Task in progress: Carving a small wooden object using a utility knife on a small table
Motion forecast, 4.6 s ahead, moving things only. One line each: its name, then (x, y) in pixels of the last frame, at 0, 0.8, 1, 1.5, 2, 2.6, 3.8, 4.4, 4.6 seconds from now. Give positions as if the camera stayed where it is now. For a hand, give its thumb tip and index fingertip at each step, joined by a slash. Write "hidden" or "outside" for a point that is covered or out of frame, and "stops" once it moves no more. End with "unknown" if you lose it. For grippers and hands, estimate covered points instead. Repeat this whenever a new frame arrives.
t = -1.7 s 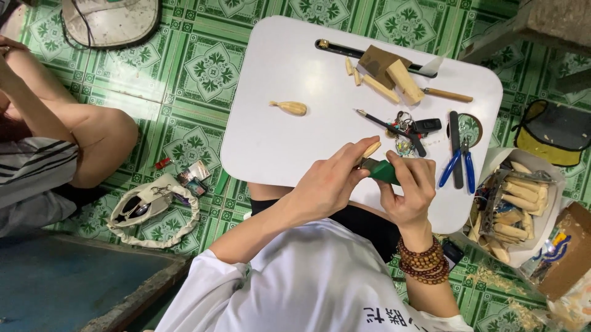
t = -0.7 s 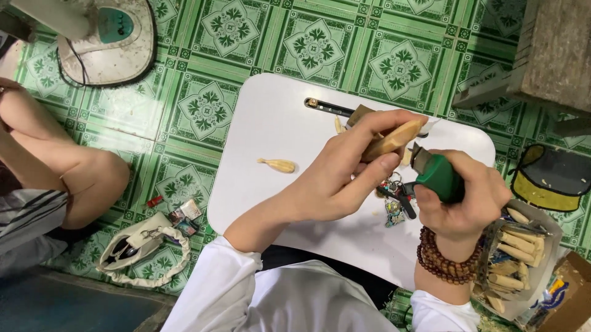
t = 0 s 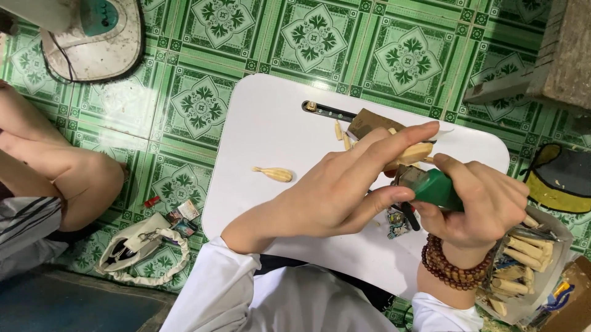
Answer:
green utility knife: (431, 187) (442, 185) (471, 186) (455, 185) (431, 185) (466, 168) (432, 189) (436, 193) (438, 192)
tapered pale wood piece: (410, 154) (399, 166) (393, 166) (392, 159) (399, 161) (398, 150) (411, 155) (417, 160) (419, 155)
left hand: (410, 195)/(427, 128) (413, 191)/(414, 156) (407, 187)/(422, 145) (394, 175)/(426, 140) (404, 196)/(432, 130) (395, 174)/(421, 104) (404, 194)/(427, 137) (408, 198)/(429, 131) (408, 192)/(429, 132)
right hand: (424, 204)/(441, 158) (434, 200)/(463, 155) (452, 198)/(481, 153) (449, 201)/(461, 154) (421, 200)/(435, 154) (447, 182)/(471, 142) (419, 205)/(439, 163) (427, 206)/(445, 167) (428, 202)/(446, 165)

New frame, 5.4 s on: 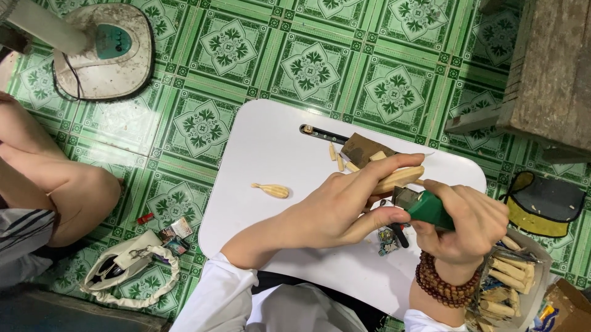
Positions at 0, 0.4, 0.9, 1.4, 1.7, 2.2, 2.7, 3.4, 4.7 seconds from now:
green utility knife: (426, 207) (423, 204) (422, 206) (421, 200) (420, 194) (428, 198) (419, 195) (414, 192) (413, 192)
tapered pale wood piece: (398, 177) (397, 174) (401, 175) (399, 173) (397, 167) (392, 163) (395, 163) (396, 166) (392, 167)
left hand: (402, 216)/(413, 158) (402, 211)/(412, 152) (398, 209)/(414, 162) (395, 201)/(404, 160) (396, 195)/(402, 156) (392, 191)/(403, 136) (390, 193)/(403, 134) (388, 194)/(393, 155) (387, 189)/(389, 158)
right hand: (419, 220)/(427, 182) (416, 219)/(422, 181) (415, 221)/(424, 184) (415, 212)/(429, 175) (416, 206)/(430, 172) (418, 210)/(431, 174) (409, 206)/(422, 170) (410, 206)/(425, 169) (403, 205)/(428, 171)

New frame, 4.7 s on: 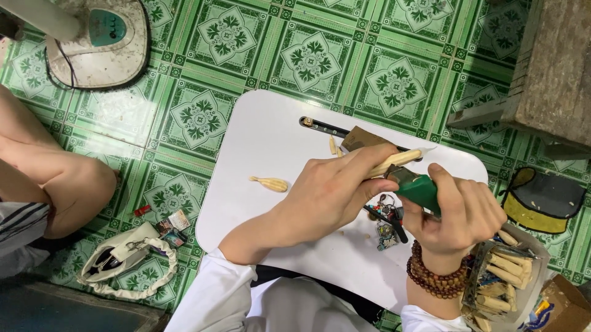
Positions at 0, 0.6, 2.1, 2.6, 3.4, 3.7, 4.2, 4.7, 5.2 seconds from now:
green utility knife: (416, 188) (477, 190) (445, 186) (412, 183) (405, 191) (404, 190) (402, 189) (403, 184) (406, 188)
tapered pale wood piece: (395, 161) (389, 167) (376, 140) (383, 151) (393, 156) (393, 156) (388, 156) (386, 154) (388, 158)
left hand: (390, 184)/(392, 152) (389, 175)/(386, 154) (369, 156)/(383, 138) (382, 184)/(394, 144) (387, 193)/(390, 146) (386, 193)/(387, 147) (386, 191)/(386, 151) (386, 184)/(380, 154) (388, 192)/(391, 155)
right hand: (406, 201)/(431, 166) (443, 187)/(466, 165) (417, 193)/(453, 153) (412, 212)/(423, 161) (405, 211)/(419, 170) (404, 211)/(424, 170) (401, 206)/(419, 168) (402, 200)/(421, 165) (405, 207)/(423, 168)

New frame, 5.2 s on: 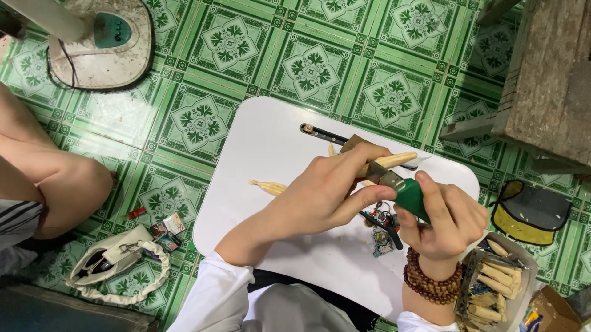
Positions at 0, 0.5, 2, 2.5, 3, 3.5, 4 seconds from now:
green utility knife: (404, 192) (405, 191) (409, 190) (431, 187) (463, 189) (408, 186) (400, 188)
tapered pale wood piece: (390, 161) (399, 157) (396, 159) (389, 170) (386, 161) (376, 151) (388, 151)
left hand: (389, 193)/(392, 159) (393, 191)/(389, 148) (391, 190)/(397, 150) (398, 189)/(395, 159) (378, 174)/(398, 146) (374, 166)/(393, 134) (381, 178)/(397, 136)
right hand: (404, 210)/(421, 173) (403, 206)/(423, 174) (402, 202)/(417, 172) (421, 201)/(442, 170) (457, 202)/(449, 168) (399, 203)/(408, 172) (392, 196)/(406, 168)

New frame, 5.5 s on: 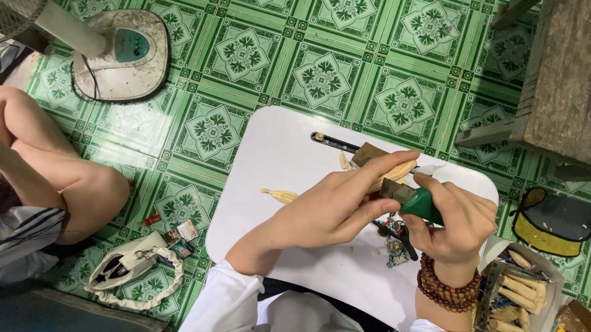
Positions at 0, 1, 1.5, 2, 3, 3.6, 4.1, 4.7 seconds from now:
green utility knife: (416, 200) (470, 203) (483, 214) (503, 220) (501, 226) (424, 209) (417, 205) (411, 204)
tapered pale wood piece: (393, 174) (398, 177) (409, 198) (410, 195) (421, 199) (415, 178) (412, 175) (407, 173)
left hand: (393, 204)/(414, 153) (394, 190)/(409, 158) (403, 209)/(423, 187) (402, 207)/(404, 183) (407, 212)/(417, 187) (396, 193)/(415, 164) (388, 190)/(406, 165) (378, 193)/(407, 166)
right hand: (407, 213)/(420, 177) (443, 195)/(451, 176) (439, 207)/(439, 192) (448, 205)/(453, 203) (451, 207)/(451, 201) (418, 225)/(422, 187) (412, 220)/(422, 186) (407, 219)/(417, 187)

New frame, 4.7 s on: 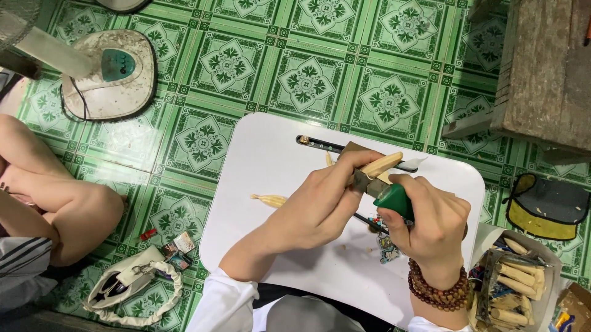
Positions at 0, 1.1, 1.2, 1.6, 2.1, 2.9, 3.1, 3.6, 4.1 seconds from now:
green utility knife: (390, 196) (396, 198) (396, 198) (395, 199) (394, 201) (396, 199) (396, 199) (400, 199) (371, 191)
tapered pale wood piece: (380, 166) (382, 166) (384, 164) (385, 167) (381, 166) (383, 168) (383, 170) (385, 167) (356, 159)
left hand: (354, 188)/(379, 159) (376, 197)/(384, 153) (377, 198)/(387, 152) (381, 199)/(392, 152) (380, 200)/(387, 149) (378, 202)/(385, 157) (376, 202)/(384, 163) (380, 200)/(390, 153) (343, 185)/(349, 165)
right hand: (386, 211)/(395, 180) (390, 213)/(408, 177) (392, 214)/(408, 177) (390, 218)/(402, 181) (389, 218)/(400, 182) (387, 216)/(406, 170) (386, 216)/(407, 170) (391, 214)/(404, 167) (367, 204)/(375, 180)

